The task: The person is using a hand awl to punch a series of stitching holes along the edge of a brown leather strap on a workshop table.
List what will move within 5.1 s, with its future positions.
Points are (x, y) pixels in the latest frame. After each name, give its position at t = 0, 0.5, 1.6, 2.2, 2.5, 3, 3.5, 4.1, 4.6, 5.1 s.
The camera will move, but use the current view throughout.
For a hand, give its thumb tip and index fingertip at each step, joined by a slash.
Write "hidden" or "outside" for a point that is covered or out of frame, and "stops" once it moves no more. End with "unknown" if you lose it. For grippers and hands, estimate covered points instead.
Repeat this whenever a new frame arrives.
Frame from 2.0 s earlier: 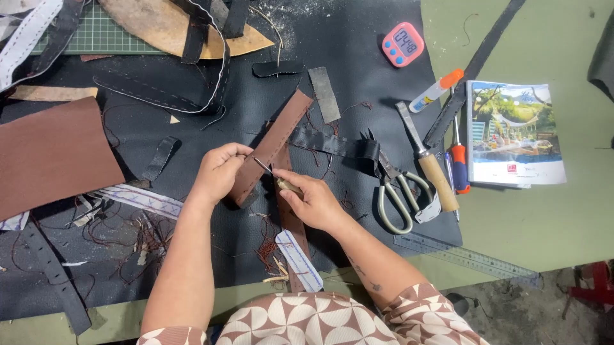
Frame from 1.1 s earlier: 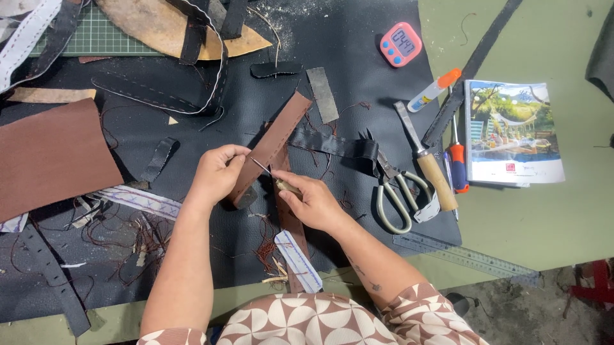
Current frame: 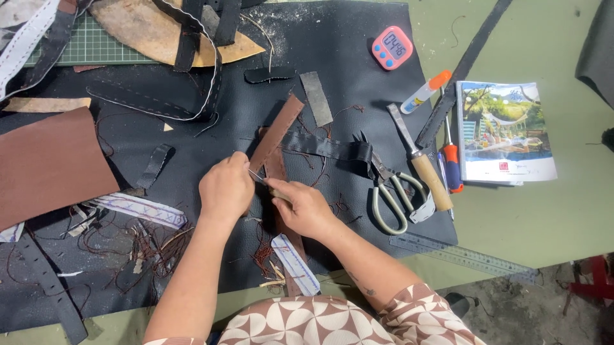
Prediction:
short brown leather strap: (263, 153) (263, 150) (270, 153) (269, 156) (270, 156) (270, 148) (266, 155) (267, 160) (268, 156) (273, 163)
wooden-handled awl: (272, 189) (272, 188) (276, 190) (277, 191) (281, 195) (283, 177) (283, 179) (284, 181) (281, 181) (278, 185)
left hand: (245, 163)/(243, 167) (247, 160)/(245, 166) (256, 164)/(257, 165) (259, 164)/(259, 166) (259, 165)/(260, 168) (258, 162)/(246, 155) (254, 164)/(256, 166) (259, 172)/(257, 172) (250, 158)/(258, 159) (262, 172)/(272, 162)
right hand: (274, 199)/(266, 180) (273, 198)/(267, 180) (275, 197)/(271, 180) (277, 199)/(272, 182) (282, 191)/(270, 177) (282, 183)/(277, 165) (281, 189)/(279, 173) (282, 185)/(281, 177) (284, 184)/(278, 181) (283, 187)/(273, 187)

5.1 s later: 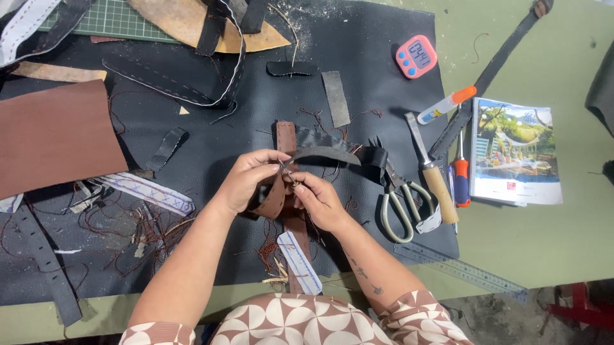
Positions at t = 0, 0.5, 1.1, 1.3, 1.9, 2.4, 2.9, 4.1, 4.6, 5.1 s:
short brown leather strap: (291, 159) (279, 167) (272, 166) (269, 169) (283, 151) (282, 161) (289, 158) (292, 160) (293, 166) (286, 162)
left hand: (279, 167)/(289, 158) (278, 163)/(283, 151) (255, 156)/(258, 154) (261, 156)/(265, 154) (287, 172)/(277, 153) (272, 166)/(272, 150) (278, 167)/(283, 145) (277, 168)/(286, 153) (274, 157)/(277, 173) (266, 151)/(271, 170)
right hand: (298, 184)/(287, 182) (297, 185)/(285, 181) (291, 190)/(281, 178) (287, 194)/(278, 181) (294, 182)/(289, 172) (290, 186)/(287, 174) (290, 187)/(288, 175) (299, 189)/(291, 181) stops

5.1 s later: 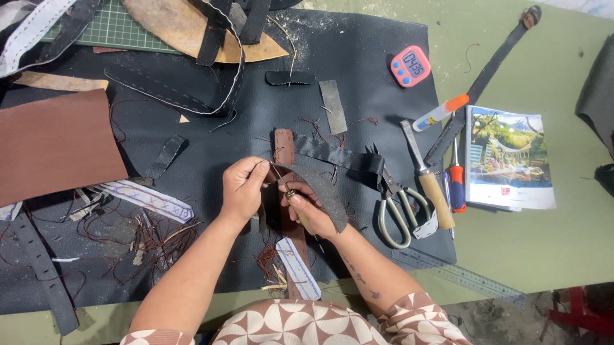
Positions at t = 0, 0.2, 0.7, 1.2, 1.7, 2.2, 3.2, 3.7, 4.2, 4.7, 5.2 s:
short brown leather strap: (286, 169) (286, 168) (279, 160) (284, 161) (280, 160) (283, 154) (282, 164) (291, 168) (292, 178) (292, 178) (290, 173)
wooden-handled awl: (292, 195) (292, 194) (297, 193) (293, 192) (292, 192) (296, 188) (295, 190) (299, 189) (305, 190) (300, 193) (298, 189)
left hand: (266, 158)/(271, 177) (266, 159)/(272, 175) (268, 161)/(257, 150) (268, 160)/(269, 162) (262, 159)/(264, 159) (263, 158)/(269, 154) (269, 164)/(272, 155) (283, 175)/(274, 148) (282, 178)/(285, 175) (285, 176)/(288, 175) (286, 173)/(284, 171)
right hand: (295, 196)/(284, 185) (297, 195)/(286, 184) (296, 193)/(286, 187) (292, 195)/(283, 187) (285, 197)/(285, 184) (295, 190)/(286, 183) (296, 189)/(284, 184) (298, 187)/(288, 185) (304, 182)/(294, 176) (296, 196)/(291, 181) (292, 195)/(295, 176)

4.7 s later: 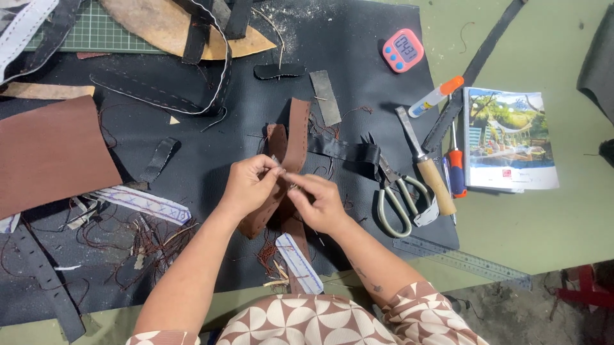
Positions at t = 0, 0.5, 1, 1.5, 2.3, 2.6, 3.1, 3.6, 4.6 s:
short brown leather strap: (286, 172) (282, 168) (282, 169) (280, 170) (287, 157) (288, 157) (288, 154) (281, 156) (263, 158)
wooden-handled awl: (294, 187) (292, 183) (294, 180) (292, 183) (305, 167) (302, 166) (304, 163) (323, 158) (356, 157)
left hand: (279, 171)/(282, 170) (279, 168)/(276, 165) (280, 168)/(281, 170) (278, 168)/(280, 169) (277, 178)/(272, 178) (272, 170)/(268, 172) (262, 163)/(258, 151) (274, 189)/(280, 167) (245, 177)/(263, 164)
right hand: (290, 190)/(284, 176) (286, 190)/(288, 170) (289, 185)/(294, 174) (286, 188)/(290, 178) (299, 171)/(301, 151) (298, 169)/(296, 151) (302, 168)/(301, 147) (322, 153)/(317, 140) (347, 148)/(350, 139)

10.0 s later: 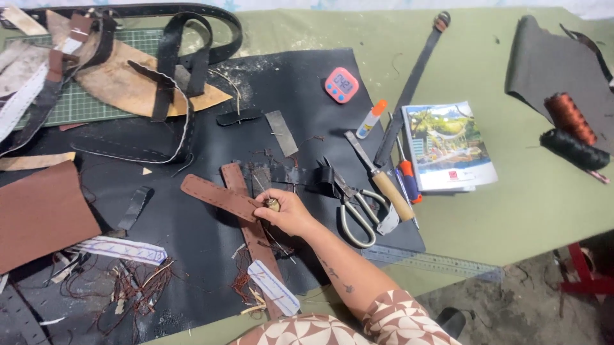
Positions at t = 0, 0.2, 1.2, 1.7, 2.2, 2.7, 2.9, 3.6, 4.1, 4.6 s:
short brown leather strap: (235, 203) (234, 201) (237, 203) (238, 212) (235, 211) (232, 210) (229, 206) (247, 211) (242, 217) (233, 221)
wooden-handled awl: (272, 203) (272, 203) (275, 205) (276, 212) (274, 211) (277, 208) (275, 205) (281, 196) (281, 219) (265, 232)
right hand: (256, 212)/(258, 202) (256, 213)/(258, 201) (262, 211)/(265, 201) (264, 219)/(267, 189) (261, 221)/(264, 192) (262, 218)/(262, 191) (261, 218)/(258, 191) (270, 204)/(267, 182) (275, 222)/(271, 205) (256, 239)/(254, 228)

